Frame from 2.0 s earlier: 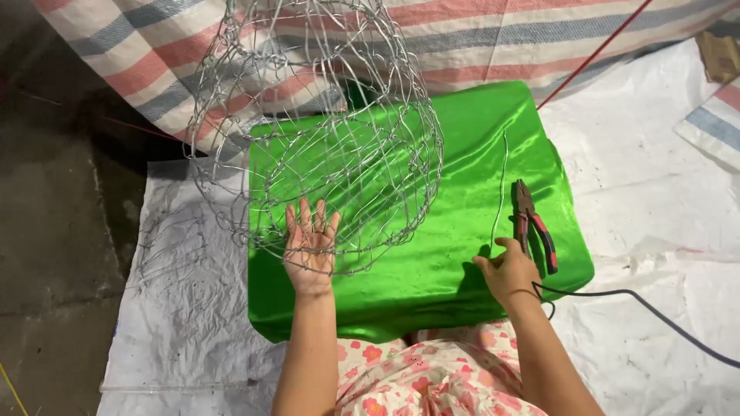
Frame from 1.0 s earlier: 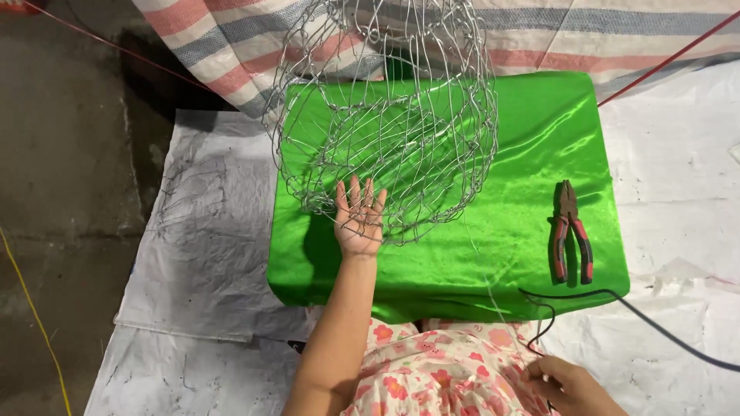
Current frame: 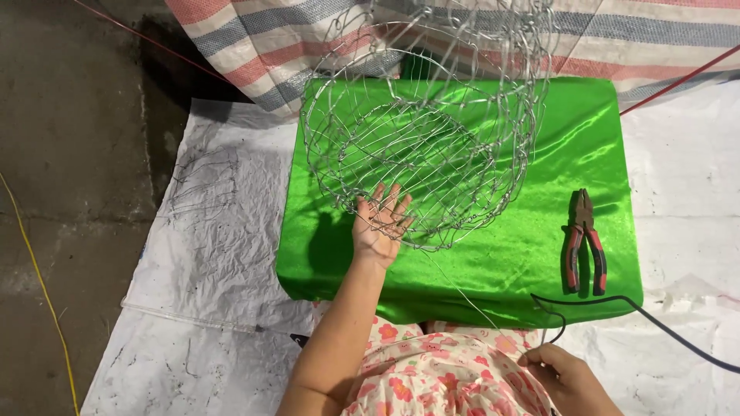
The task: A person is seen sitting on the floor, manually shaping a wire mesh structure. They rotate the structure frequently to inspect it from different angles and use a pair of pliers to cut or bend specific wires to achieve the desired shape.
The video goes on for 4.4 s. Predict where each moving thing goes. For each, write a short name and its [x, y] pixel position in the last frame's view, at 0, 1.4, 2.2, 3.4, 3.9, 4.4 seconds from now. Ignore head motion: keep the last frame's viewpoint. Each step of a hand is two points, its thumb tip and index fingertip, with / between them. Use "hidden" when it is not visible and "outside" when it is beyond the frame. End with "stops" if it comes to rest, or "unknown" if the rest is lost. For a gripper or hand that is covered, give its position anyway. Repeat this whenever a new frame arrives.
left hand: [358, 197]/[383, 183] [381, 205]/[386, 192] [380, 204]/[384, 198] stops
right hand: [532, 372]/[525, 368] [438, 275]/[431, 267] [437, 270]/[433, 264] [451, 284]/[444, 280] [438, 271]/[434, 267] [431, 268]/[432, 264]

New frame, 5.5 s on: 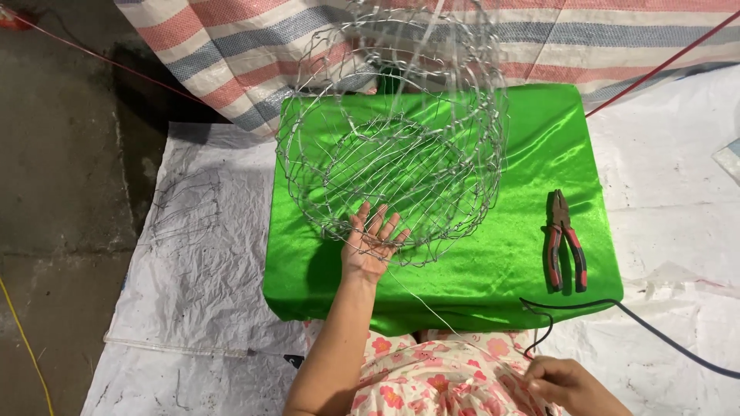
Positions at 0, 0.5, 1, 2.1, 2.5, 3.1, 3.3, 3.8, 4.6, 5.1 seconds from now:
wire mesh basket structure: [395, 133] [372, 116] [364, 111] [358, 128] [384, 152] [387, 171] [389, 169] [398, 164] [389, 162] [391, 167]
short piece of silver wire: [445, 324] [462, 318] [480, 279] hidden hidden hidden hidden hidden hidden hidden
left hand: [353, 217]/[366, 205] [355, 209]/[360, 192] [355, 217]/[356, 189] [342, 224]/[354, 207] [344, 231]/[356, 217] [332, 223]/[348, 214] [331, 225]/[348, 215] [310, 212]/[339, 203] [289, 205]/[275, 163] [287, 178]/[274, 135]
right hand: [530, 386]/[534, 395] [552, 397]/[548, 399] [514, 370]/[508, 369] [503, 251]/[518, 230] [492, 195]/[488, 178] [478, 218]/[475, 215] [479, 215]/[469, 201] [509, 203]/[500, 208] [472, 200]/[472, 201] [492, 148]/[501, 115]

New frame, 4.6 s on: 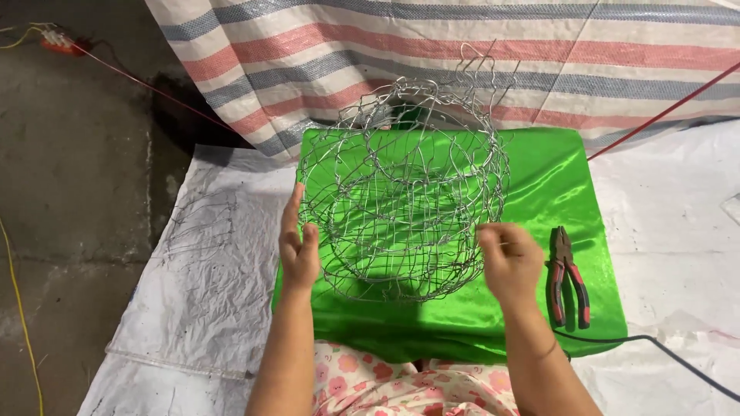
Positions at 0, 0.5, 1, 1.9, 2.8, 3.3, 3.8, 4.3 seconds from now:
left hand: [311, 224]/[300, 185] [311, 199]/[301, 159] [335, 201]/[311, 170] [335, 235]/[305, 196] [365, 190]/[352, 183] [363, 190]/[352, 196] [373, 183]/[357, 192] [374, 160]/[353, 182]
right hand: [482, 228]/[482, 230] [502, 181]/[511, 151] [507, 205]/[513, 155] [526, 179]/[496, 137] [457, 259]/[459, 241] [430, 272]/[429, 253] [410, 267]/[416, 233] [406, 273]/[423, 246]

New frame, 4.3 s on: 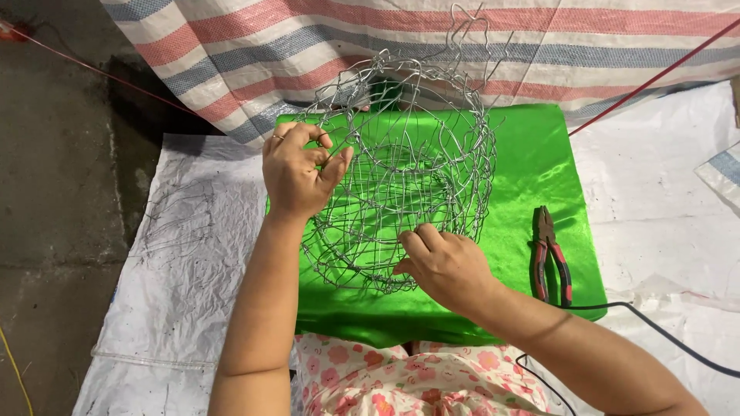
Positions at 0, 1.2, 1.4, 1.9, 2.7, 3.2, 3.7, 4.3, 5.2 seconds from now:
wire mesh basket structure: [395, 176] [389, 178] [383, 180] [389, 178] [381, 179] [396, 175] [402, 165] [387, 168] [395, 169]
left hand: [352, 147]/[331, 171] [312, 238]/[289, 170] [319, 236]/[285, 171] [328, 224]/[294, 170] [288, 217]/[272, 187] [338, 224]/[286, 150] [388, 216]/[341, 144] [270, 163]/[262, 116] [281, 169]/[280, 122]
right hand: [391, 265]/[408, 236] [535, 128]/[494, 99] [493, 130]/[476, 105] [493, 134]/[482, 115] [489, 159]/[471, 118] [530, 175]/[498, 136] [519, 185]/[500, 144] [530, 161]/[504, 122] [489, 180]/[502, 136]

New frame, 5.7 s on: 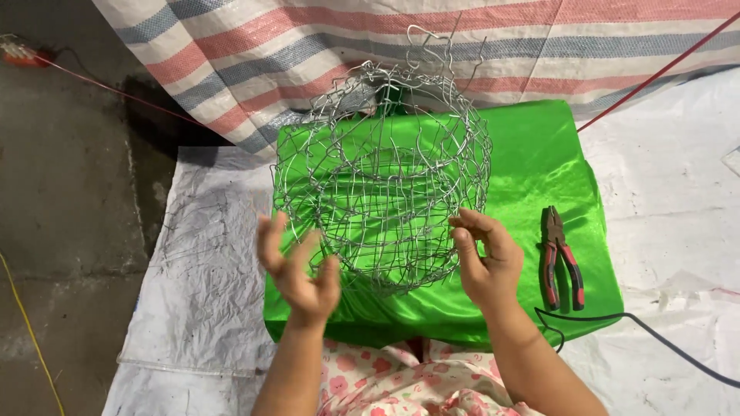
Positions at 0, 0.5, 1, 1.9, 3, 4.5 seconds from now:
left hand: [334, 255]/[319, 230] [423, 235]/[398, 229] [430, 223]/[401, 230] [414, 223]/[399, 230] [419, 226]/[400, 235] [296, 242]/[280, 204]
right hand: [456, 230]/[460, 213] [453, 213]/[440, 198] [430, 212]/[434, 213] [438, 212]/[432, 206] [429, 223]/[430, 217] [470, 204]/[484, 162]

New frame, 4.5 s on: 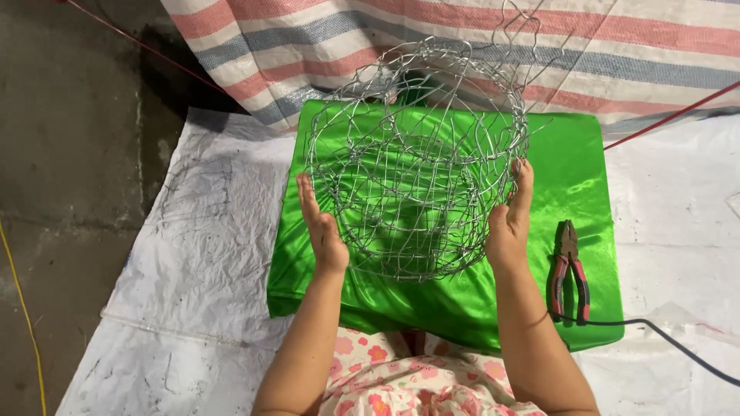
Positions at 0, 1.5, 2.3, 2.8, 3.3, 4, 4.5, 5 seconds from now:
wire mesh basket structure: [414, 162] [447, 149] [442, 142] [432, 159] [450, 169] [448, 165] [413, 159] [404, 155]
left hand: [320, 216]/[305, 175] [295, 234]/[272, 225] [286, 230]/[278, 238] [292, 205]/[302, 176] [306, 218]/[340, 185] [332, 235]/[340, 190] [321, 226]/[337, 183] [311, 218]/[336, 178]
right hand: [499, 201]/[519, 161] [574, 208]/[537, 174] [576, 207]/[548, 180] [569, 202]/[547, 175] [573, 191]/[538, 202] [582, 196]/[554, 174] [538, 228]/[501, 189] [487, 233]/[477, 204]

